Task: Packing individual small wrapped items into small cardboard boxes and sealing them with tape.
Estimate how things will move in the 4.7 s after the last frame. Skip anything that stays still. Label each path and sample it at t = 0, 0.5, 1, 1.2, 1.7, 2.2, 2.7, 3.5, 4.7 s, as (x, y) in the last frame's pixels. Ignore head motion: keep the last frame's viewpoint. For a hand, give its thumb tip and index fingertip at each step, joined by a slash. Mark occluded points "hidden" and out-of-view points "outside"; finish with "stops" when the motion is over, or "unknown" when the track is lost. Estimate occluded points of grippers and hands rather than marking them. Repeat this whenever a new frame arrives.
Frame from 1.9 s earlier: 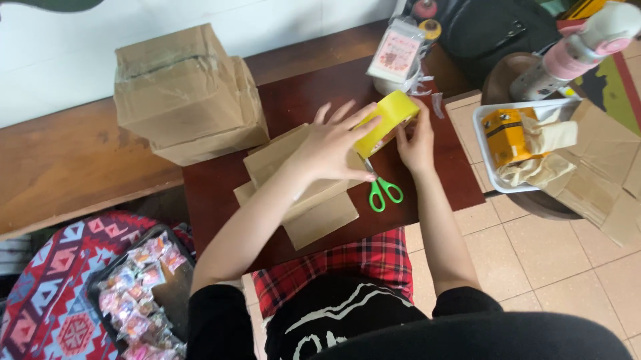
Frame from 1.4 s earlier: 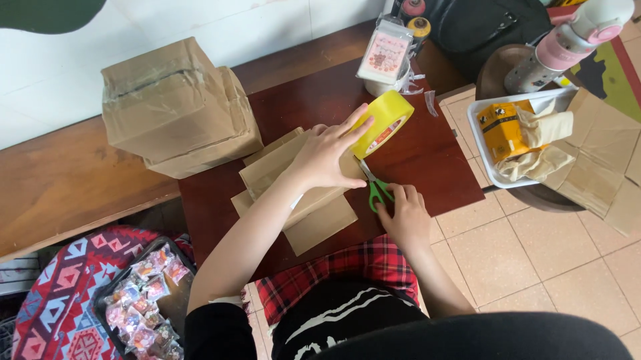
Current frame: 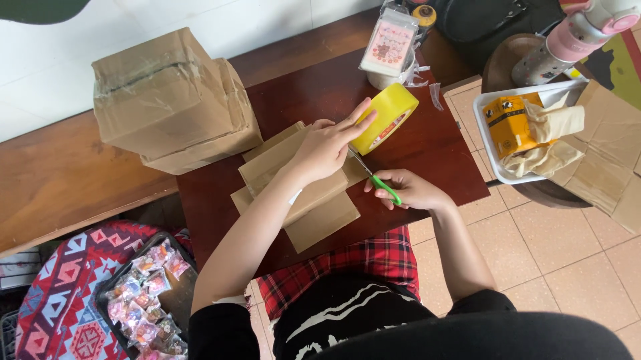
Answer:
yellow tape roll: (385, 118) (386, 119) (386, 117) (387, 116) (385, 119) (382, 119) (389, 115) (379, 127) (364, 136)
green-handled scissors: (377, 181) (404, 174) (409, 167) stops
left hand: (341, 144)/(375, 113) (342, 146)/(375, 114) (344, 145)/(375, 113) (344, 145)/(375, 113) (345, 143)/(377, 112) (349, 189)/(343, 152) (343, 196)/(344, 156) (304, 227)/(275, 156) (196, 211)/(193, 196)
right hand: (375, 191)/(368, 194) (414, 195)/(403, 160) (356, 156)/(362, 143) (360, 153)/(362, 144) (369, 137)/(374, 120) (364, 140)/(369, 130) (389, 130)/(384, 122) (373, 138)/(378, 127) (344, 156)/(336, 153)

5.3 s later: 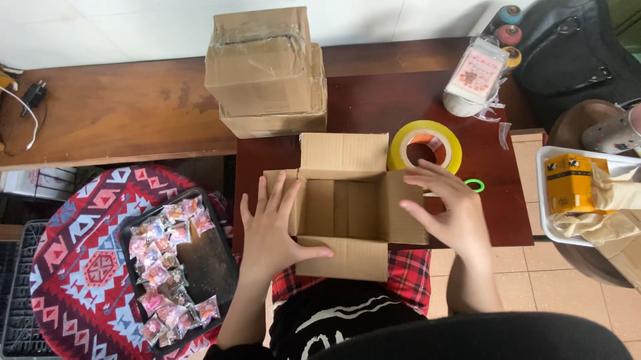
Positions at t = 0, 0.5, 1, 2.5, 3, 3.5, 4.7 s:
small open cardboard box: (344, 205) (344, 179) (349, 163) (358, 161) stops
clear packet with pale pink item: hidden hidden hidden hidden (173, 241) (183, 189) (241, 156)
clear packet with pink and orange item: hidden hidden hidden (185, 227) (179, 228) (222, 185) (276, 153)
left hand: (334, 258)/(297, 184) (337, 220)/(294, 163) (342, 196)/(302, 144) (202, 249)/(177, 238) (187, 243)/(166, 237) (200, 194)/(165, 175) (189, 300)/(154, 300)
right hand: (401, 204)/(408, 181) (386, 185)/(390, 149) (389, 171)/(393, 154) (197, 242)/(180, 232) (186, 233)/(182, 225) (234, 194)/(226, 178) (209, 320)/(190, 313)

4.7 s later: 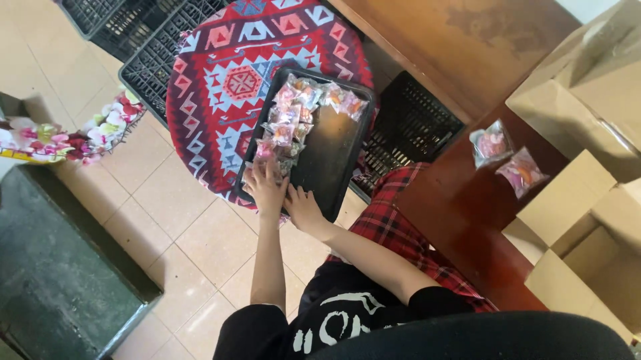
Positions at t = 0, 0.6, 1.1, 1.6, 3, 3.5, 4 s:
clear packet with dark pink item: hidden hidden (485, 174) (481, 156) stops
clear packet with purple and orange item: hidden (339, 188) (493, 198) hidden (510, 180) stops
clear packet with light pink item: hidden (308, 149) (478, 214) (451, 195) (457, 195) stops
clear packet with bright pink item: hidden hidden hidden hidden (307, 144) (337, 135) (482, 195)
clear packet with dark item: hidden hidden hidden hidden (302, 175) (373, 213) (484, 228)
left hand: (287, 179)/(268, 157) (318, 148)/(307, 139) (458, 220)/(493, 201) (445, 209)/(450, 158) (301, 154)/(298, 149) (330, 146)/(328, 140) (457, 195)/(464, 186)
right hand: (291, 209)/(285, 193) (330, 215)/(333, 206) (478, 209)/(496, 191) (466, 193)/(485, 160) (311, 177)/(309, 171) (374, 231)/(376, 228) (463, 231)/(478, 221)

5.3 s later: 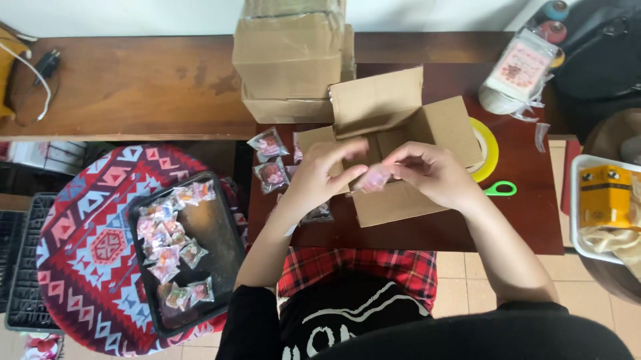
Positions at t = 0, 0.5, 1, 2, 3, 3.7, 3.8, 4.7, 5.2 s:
small open cardboard box: (393, 150) (393, 150) (393, 160) (387, 176) (387, 181) (397, 181) (399, 181) (387, 174) (387, 174)
clear packet with pale pink item: (267, 143) (267, 143) (267, 143) (267, 143) (267, 143) (267, 143) (267, 143) (272, 146) (287, 142)
clear packet with pink and orange item: (299, 146) (299, 146) (299, 146) (299, 146) (298, 140) (380, 177) (382, 174) (385, 166) (385, 166)
clear packet with bright pink item: (374, 178) (382, 171) (364, 165) (361, 172) stops
left hand: (366, 172)/(362, 137) (366, 165)/(368, 155) (374, 217)/(347, 146) (352, 237)/(342, 165) (301, 148)/(298, 136) (374, 236)/(374, 162) (376, 235)/(373, 162) (284, 154)/(273, 136) (299, 156)/(275, 122)
right hand: (395, 169)/(385, 162) (401, 161)/(400, 152) (373, 158)/(367, 149) (383, 191)/(374, 175) (389, 161)/(378, 146) (380, 179)/(385, 167) (385, 176)/(395, 169) (383, 175)/(381, 157) (384, 170)/(379, 145)

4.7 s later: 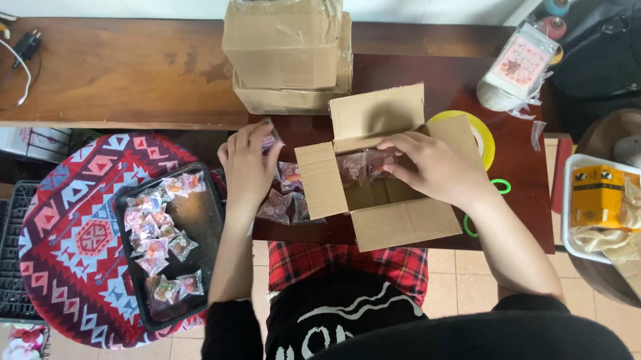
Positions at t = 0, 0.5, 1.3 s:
clear packet with pale pink item: (266, 137) (283, 133) hidden
left hand: (280, 145)/(267, 126) (295, 148)/(269, 112) (391, 213)/(373, 150)
right hand: (384, 168)/(381, 150) (385, 164)/(381, 138) (416, 149)/(417, 149)

